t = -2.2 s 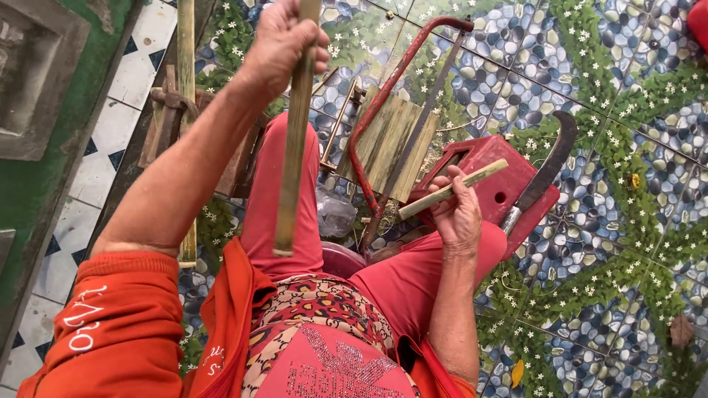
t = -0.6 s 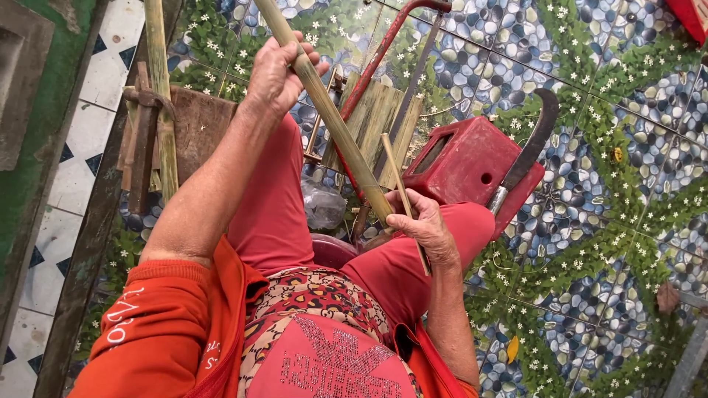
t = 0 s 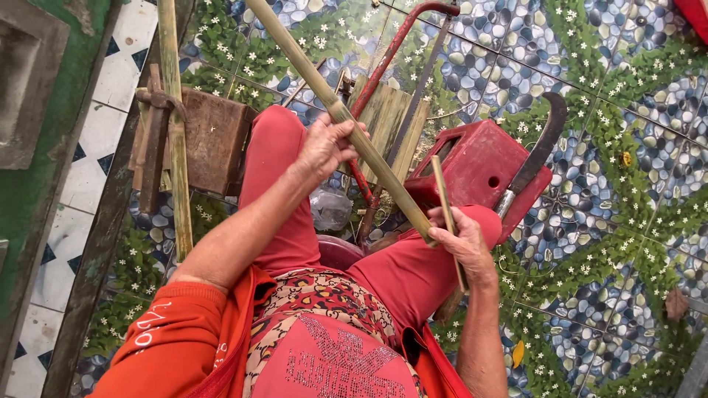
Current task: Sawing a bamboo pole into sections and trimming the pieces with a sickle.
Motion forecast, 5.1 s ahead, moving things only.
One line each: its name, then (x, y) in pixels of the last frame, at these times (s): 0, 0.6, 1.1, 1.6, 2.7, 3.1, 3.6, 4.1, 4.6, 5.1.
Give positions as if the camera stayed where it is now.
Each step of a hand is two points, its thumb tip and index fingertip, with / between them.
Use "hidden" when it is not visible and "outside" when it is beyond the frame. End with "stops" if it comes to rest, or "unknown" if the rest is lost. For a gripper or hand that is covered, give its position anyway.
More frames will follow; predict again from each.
long split bamboo strip: (337, 109) (390, 181) (410, 223) (423, 251) (424, 241) (460, 260) (510, 213) (693, 126) (435, 139) (377, 146)
short bamboo slat: (449, 223) (507, 281) (499, 236) (416, 151) (420, 166) (471, 170) (578, 100) outside (597, 143) (491, 156)
left hand: (353, 120)/(345, 113) (387, 168)/(385, 173) (414, 216)/(418, 216) (425, 246)/(431, 237) (427, 233)/(437, 223) (366, 26)/(356, 46) (441, 114)/(438, 102) (698, 118)/(675, 137) (508, 150)/(503, 139) (426, 162)/(421, 146)
right hand: (429, 231)/(431, 213) (488, 285)/(488, 274) (494, 231)/(485, 224) (409, 152)/(410, 135) (415, 162)/(442, 129) (464, 169)/(453, 160) (564, 100)/(559, 90) outside (585, 137)/(588, 128) (524, 138)/(504, 158)

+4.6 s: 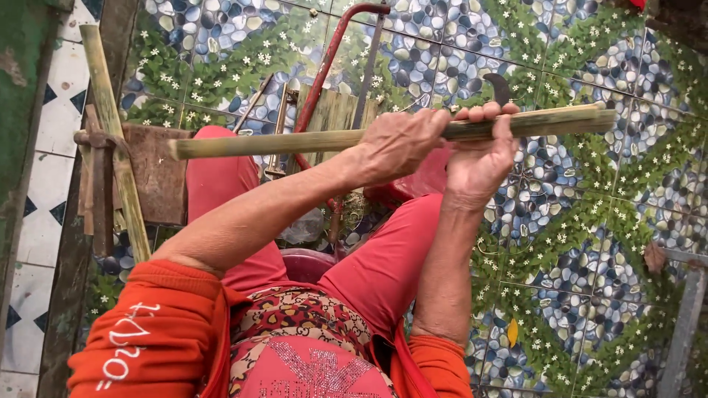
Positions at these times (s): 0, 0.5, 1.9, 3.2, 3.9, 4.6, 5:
long split bamboo strip: (371, 138) (318, 154) (300, 170) (381, 201) (349, 192) (428, 162) (459, 120)
short bamboo slat: (520, 119) (430, 147) (401, 180) (455, 173) (426, 185) (451, 180) (398, 183)
left hand: (441, 138)/(436, 129) (368, 162)/(363, 147) (332, 181)/(328, 168) (273, 248)/(277, 246) (242, 232)/(235, 245) (304, 212)/(314, 228) (324, 169)/(363, 186)
right hand: (508, 116)/(509, 106) (457, 125)/(441, 146) (431, 160)/(423, 161) (482, 145)/(483, 150) (441, 159)/(455, 136) (463, 152)/(468, 134) (411, 158)/(420, 144)

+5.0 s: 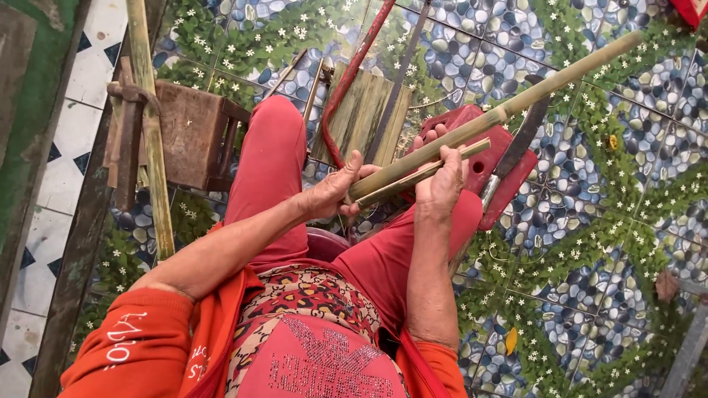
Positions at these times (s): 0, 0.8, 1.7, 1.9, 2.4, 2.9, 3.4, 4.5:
long split bamboo strip: (498, 115) (498, 112) (482, 119) (462, 122) (452, 129) (487, 125) (482, 142) (386, 106)
short bamboo slat: (424, 174) (430, 162) (408, 172) (397, 175) (393, 175) hidden hidden (353, 151)
left hand: (353, 149)/(389, 172) (381, 196)/(395, 184) (366, 209)/(363, 212) (371, 210)/(367, 204) (367, 203)/(365, 204) (352, 203)/(363, 181) (355, 207)/(365, 183) (342, 180)/(339, 177)
right hand: (441, 149)/(451, 136) (447, 136)/(453, 127) (445, 143)/(428, 140) (427, 148)/(411, 145) (423, 156)/(402, 147) (405, 161)/(404, 152) (414, 176)/(410, 164) (378, 137)/(369, 132)

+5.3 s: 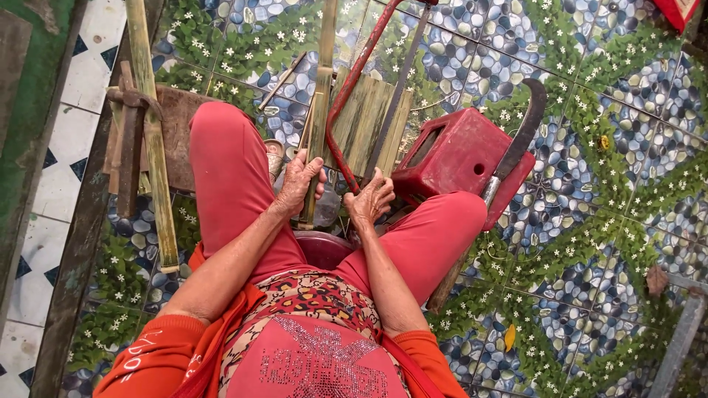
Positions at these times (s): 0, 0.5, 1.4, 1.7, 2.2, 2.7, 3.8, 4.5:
long split bamboo strip: (324, 75) (324, 77) (333, 80) (338, 82) (352, 72) (193, 43) (177, 152) (180, 179)
short bamboo slat: (317, 138) (315, 138) (322, 139) (326, 140) (335, 140) (203, 136) (176, 216) (191, 229)
wooden-handled sickle: (491, 189) (491, 189) (491, 193) (505, 205) (517, 173) (274, 9) (184, 131) (192, 139)
left hand: (321, 157)/(320, 162) (320, 160)/(318, 163) (327, 161)/(324, 164) (330, 161)/(328, 164) (336, 164)/(332, 169) (213, 164)/(214, 158) (178, 253)/(184, 244) (209, 256)/(204, 250)
right hand: (351, 199)/(377, 171) (389, 173)/(403, 163) (452, 246)/(458, 250) (451, 248)/(461, 257) (460, 260)/(467, 260) (273, 123)/(285, 112) (200, 183)/(195, 193) (202, 232)/(209, 227)

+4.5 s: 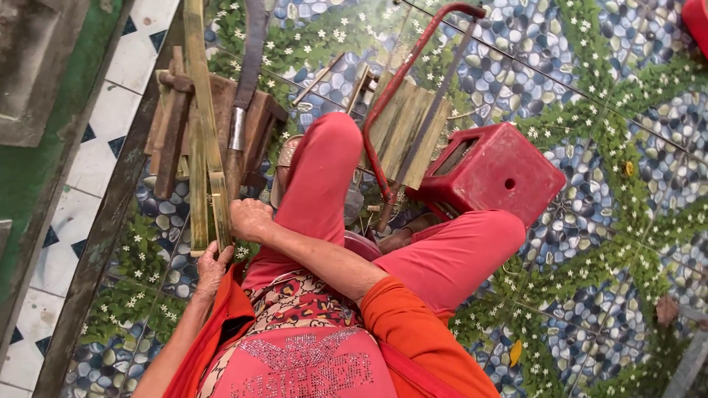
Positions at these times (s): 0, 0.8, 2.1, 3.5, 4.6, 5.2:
long split bamboo strip: (215, 166) (224, 172) (234, 169) (229, 171) (193, 201) (175, 206)
short bamboo slat: (220, 216) (225, 222) (231, 219) (228, 220) (202, 247) (191, 252)
wooden-handled sickle: (238, 128) (255, 110) (255, 110) (255, 110) (233, 153) (230, 153)
red-framed hacksaw: (408, 113) (411, 100) (566, 84) (542, 166) (539, 173) (539, 173)
left hand: (236, 244)/(230, 238) (234, 245)/(224, 241) (236, 247)/(221, 240) (232, 246)/(227, 242) (216, 273)/(219, 271) (205, 270)/(199, 270)
right hand: (233, 219)/(240, 216) (372, 181)/(385, 169) (531, 169)/(542, 159) (505, 221)/(524, 205) (228, 239)/(223, 238) (223, 233)/(219, 231)

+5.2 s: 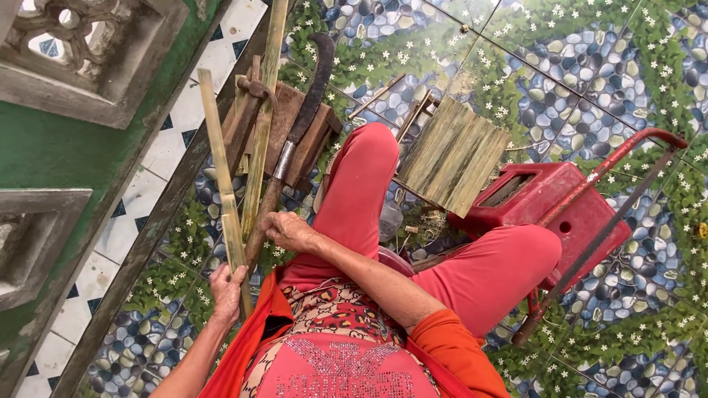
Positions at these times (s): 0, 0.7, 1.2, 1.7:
long split bamboo strip: (228, 201) (519, 148) (624, 215) (577, 228)
short bamboo slat: (233, 245) (419, 252) (607, 259) (563, 254)
left hand: (243, 265)/(237, 264) (424, 215)/(431, 184) (416, 168)/(414, 153) (419, 170)/(417, 154)
right hand: (266, 234)/(263, 231) (534, 128)/(527, 115) (587, 227)/(604, 231) (560, 235)/(577, 237)

